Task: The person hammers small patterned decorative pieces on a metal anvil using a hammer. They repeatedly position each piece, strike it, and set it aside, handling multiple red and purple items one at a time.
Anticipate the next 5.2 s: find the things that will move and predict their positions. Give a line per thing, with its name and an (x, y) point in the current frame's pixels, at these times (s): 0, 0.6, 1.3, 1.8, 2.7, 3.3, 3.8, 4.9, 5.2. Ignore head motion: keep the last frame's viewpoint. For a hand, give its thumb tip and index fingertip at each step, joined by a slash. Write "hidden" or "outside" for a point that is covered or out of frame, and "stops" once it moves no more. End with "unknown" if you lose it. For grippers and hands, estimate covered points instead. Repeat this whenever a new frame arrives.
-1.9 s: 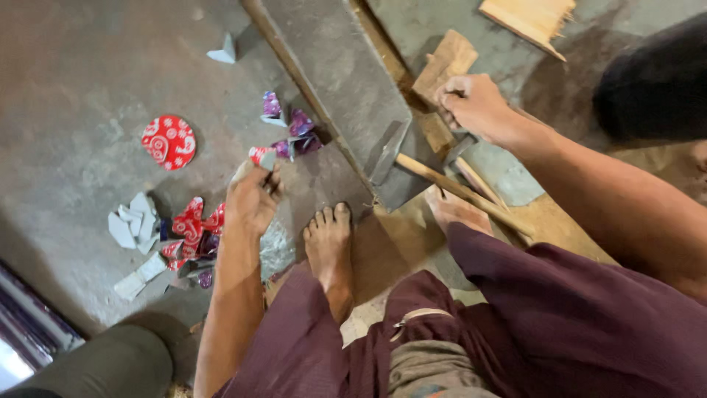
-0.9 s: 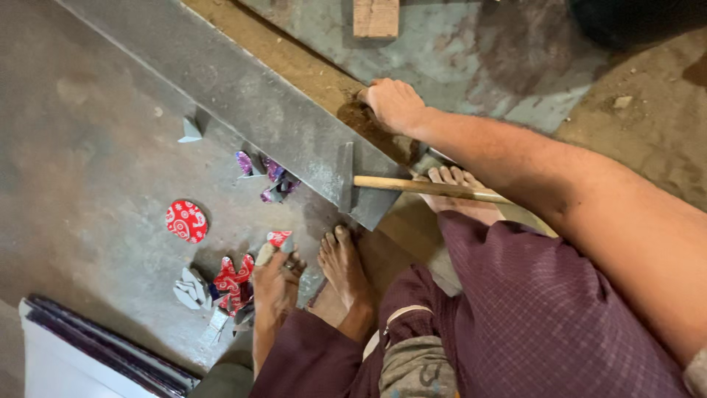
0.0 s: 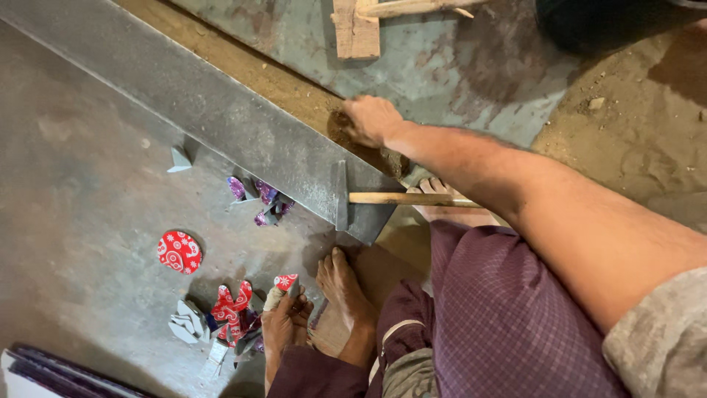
metal hammer with long wooden handle: (395, 199) (395, 199) (395, 199) (402, 189) (332, 176) (324, 192) (317, 194) (372, 178) (386, 212)
red patterned folded metal piece: (286, 283) (287, 288) (266, 182) (292, 159) (302, 163) (301, 163) (302, 165) (293, 170) (322, 170)
left hand: (293, 294)/(291, 289) (295, 300)/(293, 297) (268, 191)/(271, 191) (286, 162)/(276, 162) (293, 164)/(280, 163) (294, 167)/(282, 162) (295, 169)/(280, 161) (287, 176)/(279, 167) (302, 157)/(297, 140)
right hand: (349, 123)/(351, 111) (339, 121)/(338, 118) (311, 168)/(312, 159) (442, 197)/(453, 172) (404, 168)/(409, 155) (400, 174)/(405, 161) (398, 172)/(402, 154) (432, 168)/(449, 169) (443, 156)/(433, 155)

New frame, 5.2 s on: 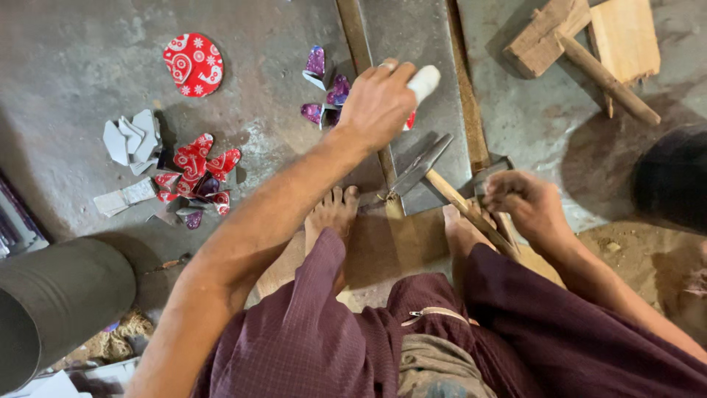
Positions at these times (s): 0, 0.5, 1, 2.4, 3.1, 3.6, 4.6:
metal hammer with long wooden handle: (455, 199) (455, 199) (455, 199) (468, 140) (539, 147) (445, 189) (461, 201)
red patterned folded metal piece: (410, 119) (381, 93) (382, 80) (404, 104) (404, 104) (343, 89) (233, 119)
left hand: (405, 94)/(419, 76) (372, 89)/(365, 76) (369, 78)/(360, 70) (396, 100)/(391, 84) (393, 100)/(389, 85) (337, 97)/(337, 74) (227, 114)/(225, 113)
right hand: (499, 194)/(489, 187) (475, 145)/(473, 147) (403, 116)/(411, 107) (485, 175)/(501, 174) (511, 161)/(518, 158) (461, 211)/(462, 207) (551, 205)/(572, 205)

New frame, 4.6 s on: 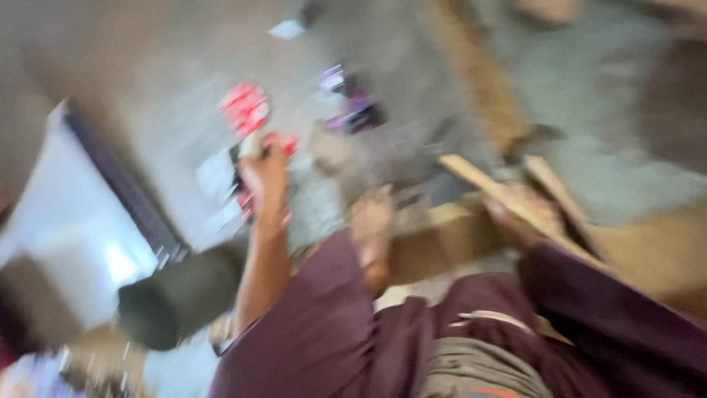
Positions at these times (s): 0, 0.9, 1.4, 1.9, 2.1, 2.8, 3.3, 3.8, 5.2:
purple patterned folded metal piece: (288, 28) (288, 28) (282, 41) (281, 64) (301, 83) (325, 86) (324, 94) (269, 151) (386, 101)
left hand: (274, 142)/(274, 141) (300, 50)/(286, 38) (289, 15)/(288, 36) (292, 59)/(295, 59) (309, 84)/(302, 90) (331, 90)/(329, 89) (321, 105)/(323, 104) (262, 157)/(266, 150) (368, 99)/(373, 90)
right hand: (639, 170)/(676, 165) (511, 188)/(519, 192) (558, 185)/(567, 187) outside (562, 202)/(553, 182) (431, 90)/(439, 93) (506, 55)/(511, 66) (496, 74)/(498, 67) (403, 111)/(411, 116)

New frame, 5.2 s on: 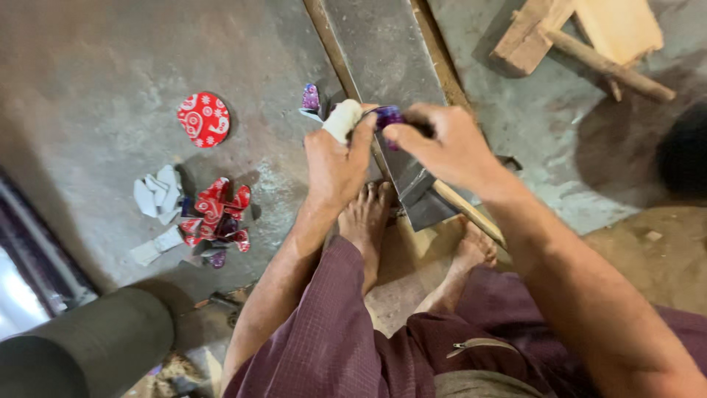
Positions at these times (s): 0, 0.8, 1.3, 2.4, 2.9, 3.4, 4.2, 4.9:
metal hammer with long wooden handle: (457, 201) (457, 201) (480, 204) (447, 163) (482, 185) (481, 237) stops
purple patterned folded metal piece: (388, 122) (385, 107) (391, 109) (394, 117) (395, 118) (383, 109) (364, 95) (357, 91)
left hand: (368, 118)/(372, 110) (378, 103)/(370, 94) (382, 104)/(372, 99) (383, 116)/(378, 106) (386, 115)/(380, 106) (405, 111)/(413, 97) (360, 101)/(357, 105) (350, 100)/(345, 105)
right hand: (399, 133)/(403, 139) (463, 188)/(490, 179) (506, 239)/(522, 241) (470, 210)/(483, 212) (471, 205)/(480, 211) (516, 232)/(508, 219) (426, 133)/(425, 126) (414, 122)/(414, 123)

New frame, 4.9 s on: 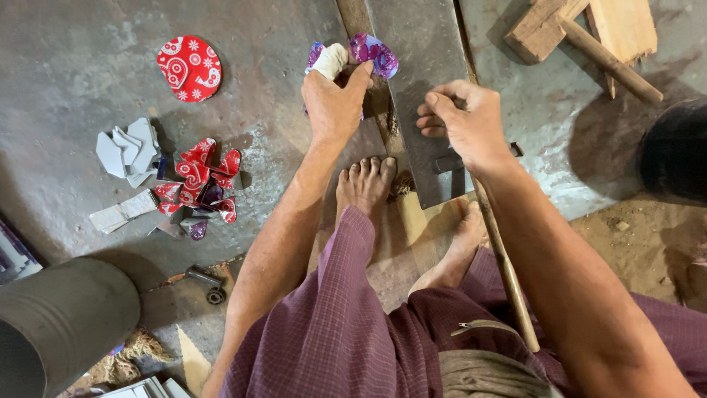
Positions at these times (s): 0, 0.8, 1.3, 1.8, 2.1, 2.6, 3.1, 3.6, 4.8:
metal hammer with long wooden handle: (488, 219) (490, 213) (479, 158) (480, 150) (467, 148) (477, 160) (483, 157) (492, 229) (492, 229)
purple patterned folded metal piece: (374, 55) (409, 88) (413, 97) (413, 100) (413, 100) (411, 97) (407, 100) (192, 131) (182, 119)
purple patterned folded metal piece: (315, 54) (315, 54) (315, 54) (315, 54) (315, 54) (315, 54) (315, 54) (315, 54) (295, 83)
left hand: (367, 64)/(360, 69) (397, 86)/(391, 76) (401, 91)/(394, 84) (398, 96)/(395, 85) (399, 95)/(397, 80) (398, 101)/(400, 84) (391, 94)/(385, 79) (258, 106)/(233, 104) (301, 94)/(288, 83)
right hand: (428, 97)/(426, 98) (475, 232)/(506, 222) (492, 203)/(498, 193) (488, 188)/(495, 177) (480, 190)/(488, 181) (480, 202)/(473, 214) (487, 194)/(493, 197) (523, 212)/(513, 199) (418, 112)/(422, 107)

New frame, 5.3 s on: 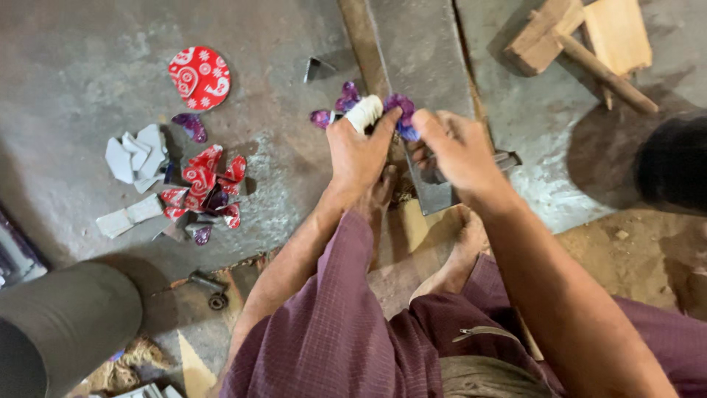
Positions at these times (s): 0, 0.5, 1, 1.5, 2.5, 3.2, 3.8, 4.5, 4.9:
metal hammer with long wooden handle: (497, 216) (497, 216) (495, 215) (485, 170) (530, 175) (488, 231) (488, 231) (488, 231) (485, 218)
purple patterned folded metal piece: (402, 116) (415, 119) (412, 108) (416, 115) (417, 117) (426, 138) (394, 95) (414, 101) (419, 110)
left hand: (394, 112)/(385, 114) (405, 116)/(398, 109) (403, 102)/(393, 96) (405, 106)/(395, 104) (407, 111)/(399, 107) (428, 112)/(442, 93) (381, 94)/(376, 89) (403, 96)/(395, 88) (407, 105)/(400, 100)
right hand: (421, 119)/(416, 135) (440, 131)/(435, 138) (490, 246)/(509, 244) (489, 210)/(497, 196) (511, 206)/(515, 202) (518, 225)/(509, 211) (446, 126)/(448, 134) (488, 126)/(482, 123) (484, 244)/(508, 241)

